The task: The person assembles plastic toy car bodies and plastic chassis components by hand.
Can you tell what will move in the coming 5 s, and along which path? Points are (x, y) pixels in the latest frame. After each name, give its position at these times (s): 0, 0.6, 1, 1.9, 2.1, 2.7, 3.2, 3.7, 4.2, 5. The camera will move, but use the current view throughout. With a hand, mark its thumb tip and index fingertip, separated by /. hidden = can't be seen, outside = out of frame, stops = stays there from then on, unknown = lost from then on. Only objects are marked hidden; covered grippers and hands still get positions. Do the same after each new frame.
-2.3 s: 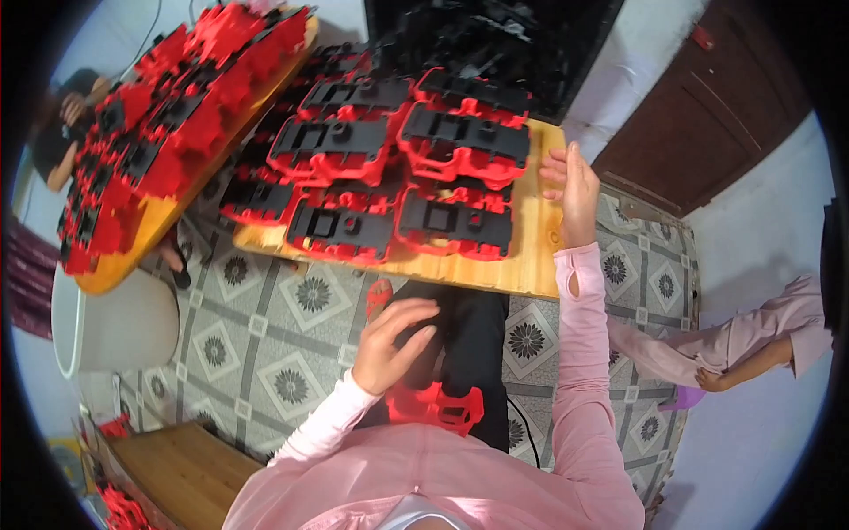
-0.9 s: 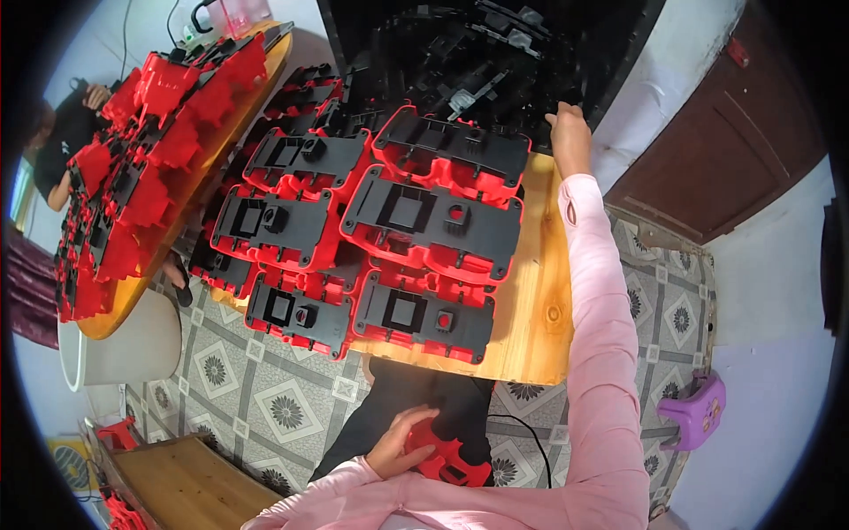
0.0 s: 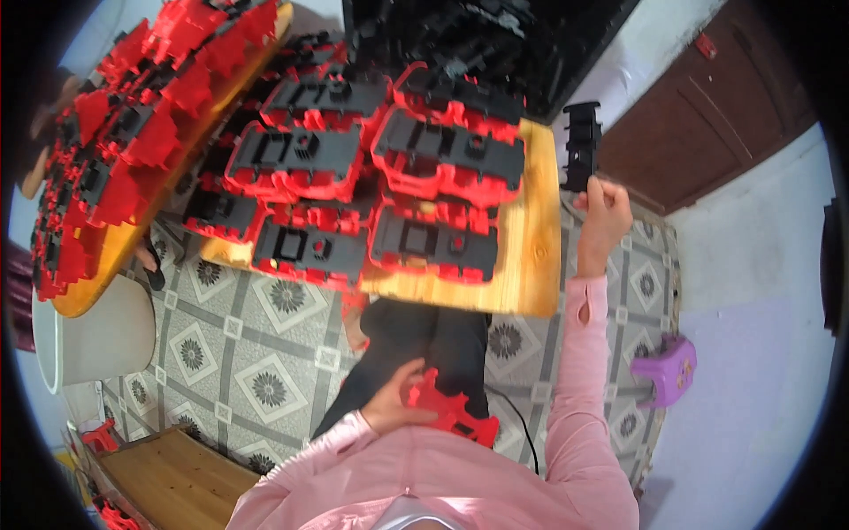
red plastic toy car body: (451, 411) (405, 381) (418, 381) (440, 433) (424, 437) (420, 394) (405, 390) (412, 398) (408, 404) (422, 380)
black plastic chassis plate: (580, 146) (524, 278) (525, 316) (507, 361) (479, 391) (472, 397) (438, 398) (433, 389) (419, 400) (432, 358)
left hand: (434, 415)/(424, 362) (378, 342)/(401, 324) (385, 343)/(412, 315) (385, 418)/(399, 372) (429, 417)/(423, 372) (397, 371)/(400, 335) (383, 360)/(392, 316) (386, 364)/(388, 313) (420, 374)/(412, 328) (421, 425)/(380, 322)
right hand: (593, 179)/(595, 184) (542, 300)/(556, 285) (520, 345)/(527, 326) (509, 384)/(503, 366) (491, 396)/(488, 376) (478, 434)/(486, 409) (440, 436)/(438, 421) (427, 428)/(425, 412) (435, 365)/(437, 326) (430, 411)/(446, 329)

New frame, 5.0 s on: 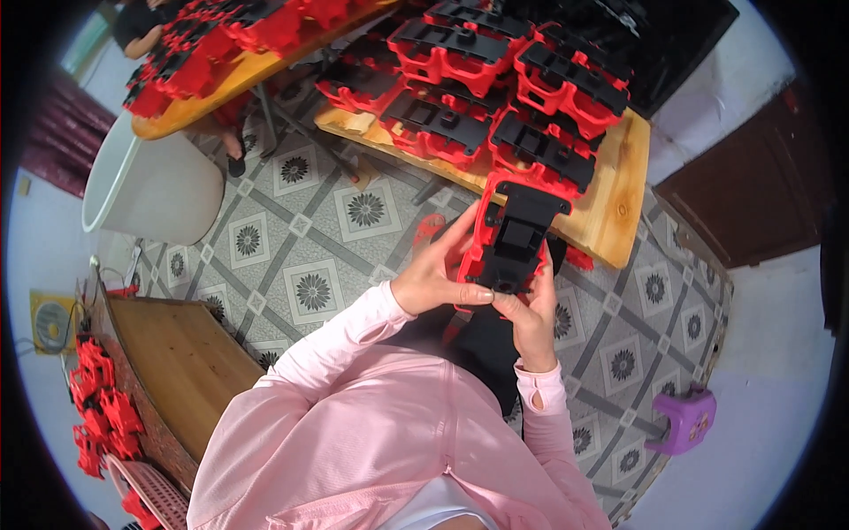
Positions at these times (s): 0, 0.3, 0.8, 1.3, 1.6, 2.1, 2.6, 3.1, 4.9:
red plastic toy car body: (512, 241) (480, 268) (370, 232) (341, 225) (332, 232) (319, 212) (135, 126) (172, 10) hidden
black plastic chassis plate: (517, 241) (494, 282) (378, 238) (347, 231) (344, 236) (323, 212) (136, 130) (167, 3) hidden
left hand: (489, 299)/(479, 200) (476, 331)/(446, 226) (404, 297)/(306, 210) (361, 301)/(287, 203) (362, 299)/(285, 196) (337, 287)/(270, 194) (156, 157)/(118, 127) outside/(162, 15) (105, 48)/(125, 27)
right hand: (501, 292)/(532, 231) (506, 265)/(502, 199) (422, 290)/(422, 213) (389, 282)/(392, 215) (346, 267)/(381, 151) (357, 283)/(366, 190) (377, 252)/(406, 152) (390, 265)/(385, 246) (413, 308)/(409, 285)

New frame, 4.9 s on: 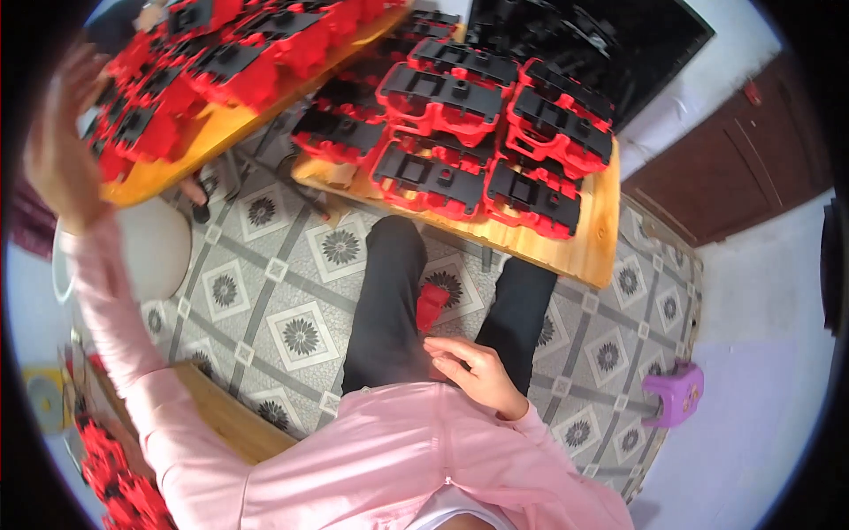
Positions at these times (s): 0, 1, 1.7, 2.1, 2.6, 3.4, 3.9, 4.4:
red and black toy car assembly: (442, 98) (442, 98) (442, 98) (442, 98) (442, 98) (442, 98) (441, 110) outside
red and black toy car assembly: (464, 62) (464, 62) (464, 62) (464, 62) (464, 62) (464, 62) (469, 75) outside
left hand: (71, 111)/(94, 78) (373, 335)/(375, 325) (363, 346)/(372, 338) (343, 356)/(344, 346) (259, 324)/(263, 310) (480, 147)/(436, 182) (474, 126)/(435, 154) (339, 39)/(303, 74)
right hand: (439, 362)/(431, 341) (506, 336)/(503, 325) (524, 347)/(516, 333) (583, 394)/(574, 407) (553, 357)/(533, 369) (498, 125)/(484, 74) (495, 124)/(473, 78) (526, 33)/(506, 18)

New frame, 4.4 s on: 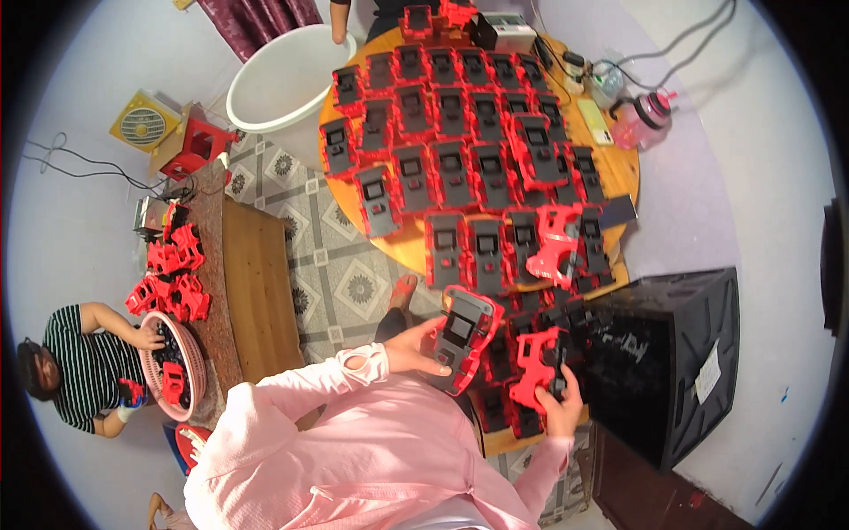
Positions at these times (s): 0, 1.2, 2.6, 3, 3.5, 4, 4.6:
red and black toy car assembly: (463, 338) (441, 54) stops
red and black toy car assembly: (541, 368) (474, 48) (488, 54) stops
red and black toy car assembly: (378, 199) (378, 199) (324, 91) (401, 39) stops
red and black toy car assembly: (413, 176) (413, 176) (413, 176) (413, 176) (413, 176) (380, 150) (378, 56)
left hand: (446, 369)/(452, 316) (460, 65)/(436, 65) (352, 118)/(317, 91) (422, 53)/(391, 38) (403, 81)/(366, 56) (376, 155)/(356, 133) (390, 63)/(365, 61)
right hand: (537, 386)/(559, 361) (477, 66)/(496, 49) (407, 130)/(416, 104) (403, 186)/(409, 164) (412, 179)/(419, 161) (409, 179)/(415, 160) (434, 195)/(440, 177)

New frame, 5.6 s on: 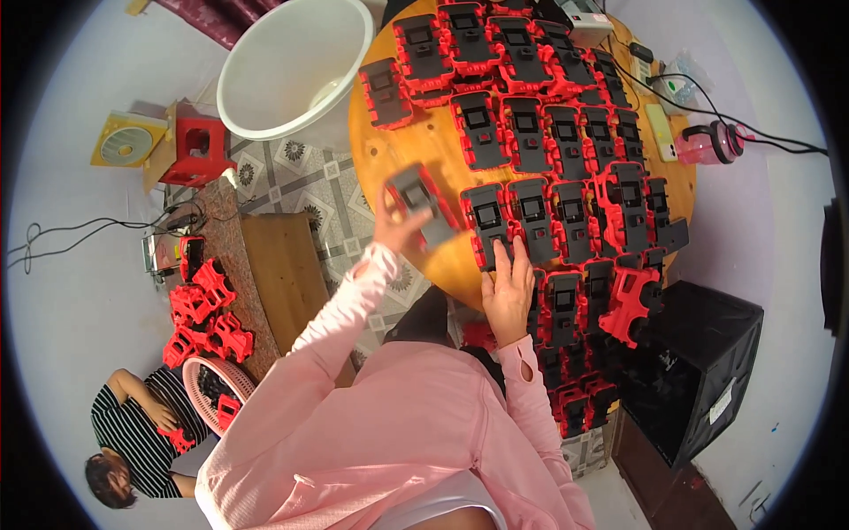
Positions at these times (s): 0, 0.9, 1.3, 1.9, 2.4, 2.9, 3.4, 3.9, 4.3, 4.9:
red and black toy car assembly: (422, 205) (426, 162) (426, 162) (426, 162) (426, 162) (426, 162) (424, 157) (442, 150) stops
red and black toy car assembly: (487, 225) (486, 222) (475, 238) (487, 116) (520, 136) (530, 132) (535, 126) stops
red and black toy car assembly: (624, 205) (620, 187) (588, 129) stops
red and black toy car assembly: hidden (524, 305) (524, 305) (524, 305) (524, 305) (524, 305) (524, 305) (524, 305) (526, 308) (477, 370)
left hand: (435, 218)/(395, 182) (502, 265)/(466, 216) (488, 286)/(452, 231) (513, 159)/(462, 111) (540, 186)/(493, 129) (549, 181)/(507, 119) (448, 191)/(403, 152) (485, 233)/(439, 199) (535, 315)/(527, 276) (498, 341)/(487, 313)
right hand: (491, 274)/(501, 239) (603, 218)/(644, 199) (575, 160)/(614, 139) (578, 183)/(634, 165) (561, 232)/(606, 211) (618, 134)/(641, 124) (615, 205)/(632, 191) (565, 332)/(581, 316) (547, 330)/(563, 310) (530, 318)/(540, 303)

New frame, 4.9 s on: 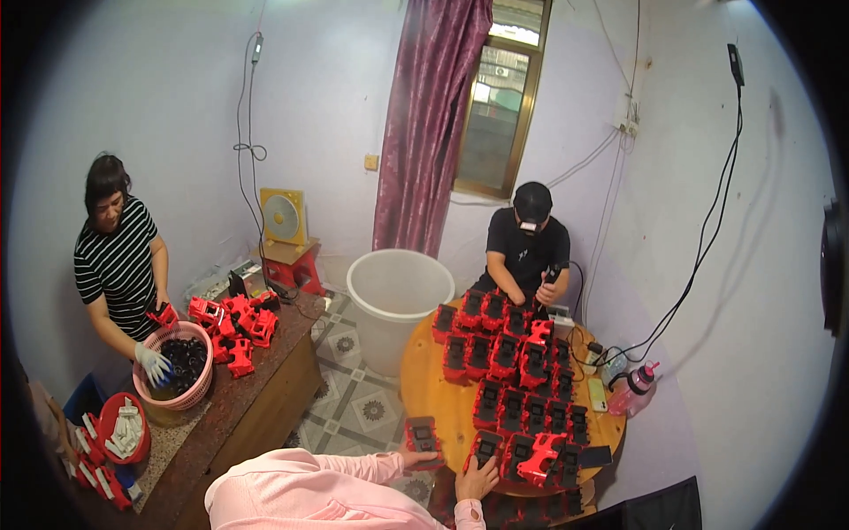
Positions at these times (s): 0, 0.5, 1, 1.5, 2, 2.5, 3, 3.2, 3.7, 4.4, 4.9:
red and black toy car assembly: (543, 458) (543, 458) (543, 458) (543, 458) (549, 469) (480, 457) (455, 448) (476, 453) (484, 442) stops
red and black toy car assembly: (422, 440) (419, 385) (433, 350) stops
red and black toy car assembly: (484, 453) (485, 448) (458, 409) (465, 388) stops
left hand: (438, 453)/(438, 438) (426, 412)/(422, 391) (435, 372)/(430, 362) (419, 388)/(403, 377) (423, 412)/(409, 399) (478, 464)/(480, 423) (435, 441)/(449, 417) (429, 441)/(442, 431) (418, 424)/(433, 429) outside (379, 455)/(372, 464)
right hand: (462, 471)/(475, 457) (464, 474)/(476, 456) (439, 437)/(449, 417) (450, 415)/(471, 396) (539, 475)/(571, 476) (475, 469)/(500, 464) (441, 470)/(471, 461) (451, 467)/(485, 460) (419, 479)/(425, 470) outside (390, 523)/(397, 519)

